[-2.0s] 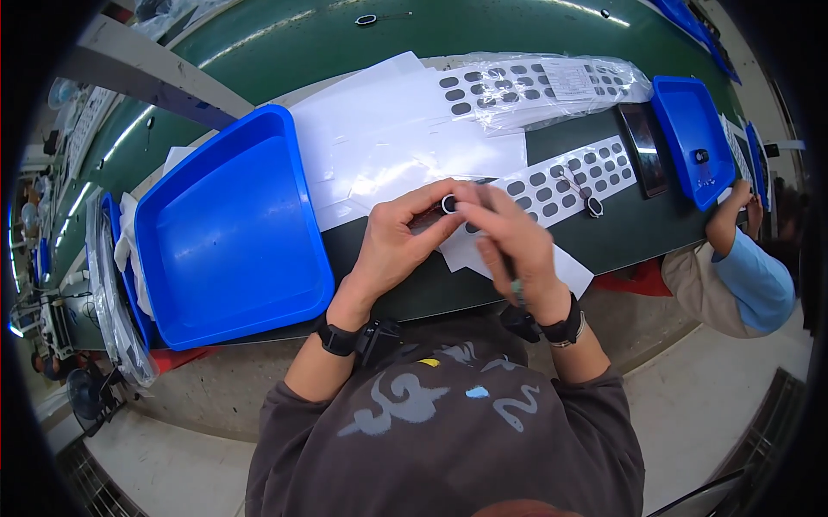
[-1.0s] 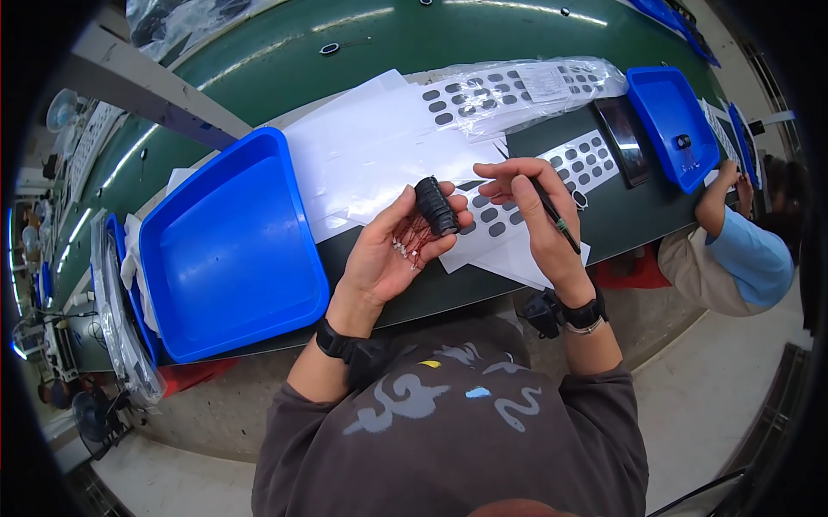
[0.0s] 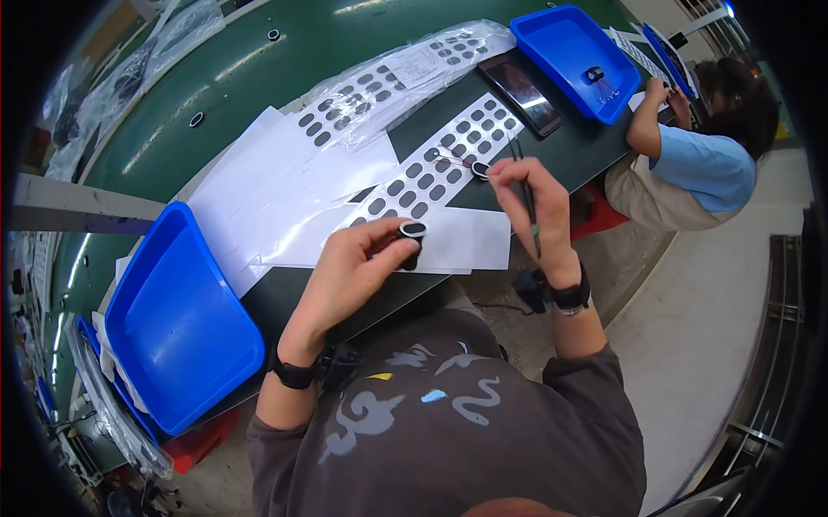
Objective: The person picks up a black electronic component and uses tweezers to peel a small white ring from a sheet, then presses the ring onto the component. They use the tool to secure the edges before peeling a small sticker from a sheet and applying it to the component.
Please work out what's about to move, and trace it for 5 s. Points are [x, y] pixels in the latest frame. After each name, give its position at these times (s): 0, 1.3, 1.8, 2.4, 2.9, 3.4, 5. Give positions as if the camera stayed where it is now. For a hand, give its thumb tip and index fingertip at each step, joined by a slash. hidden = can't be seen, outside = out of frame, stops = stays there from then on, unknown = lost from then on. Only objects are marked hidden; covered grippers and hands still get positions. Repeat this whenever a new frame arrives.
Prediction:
black tweezers: [528, 200] [301, 106] [247, 72] [463, 233] [425, 197] [427, 205] [425, 179]
stack of black components with red wires: [409, 244] [383, 234] [377, 225] [336, 226] [338, 220] [340, 221] [350, 233]
black oval component with white ring: [480, 169] [271, 110] hidden hidden hidden hidden hidden
black oval component with white ring: hidden hidden hidden [333, 219] [343, 215] [344, 215] [360, 226]
left hand: [414, 249]/[417, 233] [386, 245]/[388, 221] [382, 237]/[387, 212] [342, 230]/[340, 203] [350, 228]/[343, 202] [352, 228]/[345, 204] [365, 241]/[358, 211]
right hand: [489, 201]/[493, 193] [281, 124]/[291, 106] [191, 89]/[198, 104] [425, 243]/[421, 246] [387, 210]/[395, 212] [393, 215]/[401, 218] [394, 174]/[396, 195]

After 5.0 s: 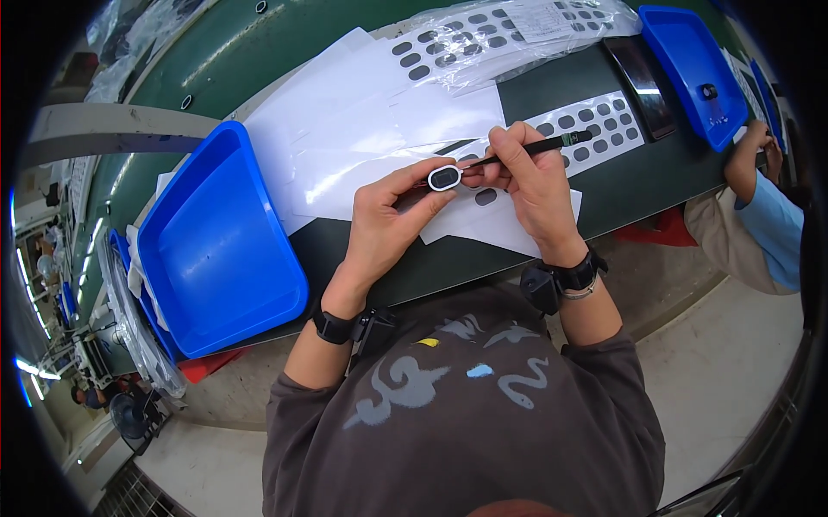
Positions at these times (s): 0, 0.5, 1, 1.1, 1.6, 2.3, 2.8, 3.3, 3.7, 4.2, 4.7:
black tweezers: [533, 147] [532, 149] [529, 153] [528, 152] [530, 152] [558, 177] [489, 199] outside [551, 117] [511, 150] [512, 153]
stack of black components with red wires: [432, 185] [432, 185] [431, 186] [431, 185] [431, 185] [428, 187] [423, 183] [442, 170] [400, 160] stops
black oval component with white ring: [444, 178] [444, 178] [443, 180] [443, 179] [442, 179] [439, 181] [436, 173] outside [257, 35] stops
left hand: [448, 198]/[446, 162] [446, 198]/[447, 164] [447, 198]/[446, 165] [447, 197]/[446, 164] [449, 198]/[446, 163] [447, 198]/[443, 166] [441, 192]/[438, 158] [450, 188]/[444, 158] [423, 174]/[416, 144] stops
right hand: [499, 133]/[496, 156] [497, 133]/[497, 158] [498, 135]/[498, 161] [498, 136]/[498, 160] [496, 137]/[497, 160] [515, 154]/[510, 159] [458, 208]/[447, 182] [372, 9]/outside [501, 115]/[488, 117] [460, 157]/[471, 161] [467, 155]/[474, 163]

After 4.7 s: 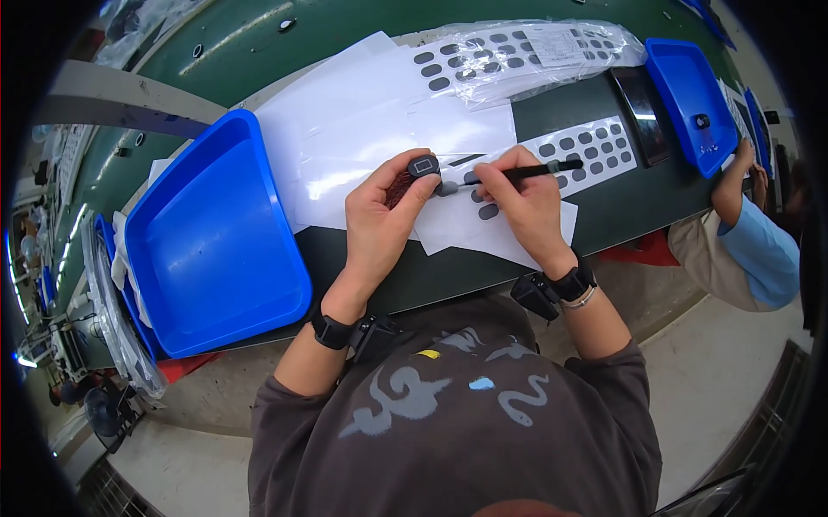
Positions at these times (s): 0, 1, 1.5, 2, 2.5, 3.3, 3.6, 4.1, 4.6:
black tweezers: [523, 172] [519, 155] [520, 156] [525, 162] [524, 163] [523, 162] [524, 162] [534, 169] [470, 234]
stack of black components with red wires: [419, 171] [433, 185] [433, 186] [436, 190] [444, 190] [440, 192] [440, 192] [438, 191] [420, 194]
left hand: [433, 183]/[428, 157] [447, 198]/[447, 166] [446, 199]/[444, 167] [452, 203]/[445, 174] [453, 205]/[451, 174] [451, 208]/[453, 175] [453, 205]/[453, 171] [451, 205]/[449, 173] [442, 200]/[440, 165]
right hand: [480, 170]/[485, 179] [496, 140]/[489, 161] [490, 143]/[487, 161] [494, 149]/[492, 168] [512, 145]/[501, 162] [499, 148]/[494, 166] [498, 149]/[494, 166] [494, 162]/[490, 172] [457, 213]/[441, 186]

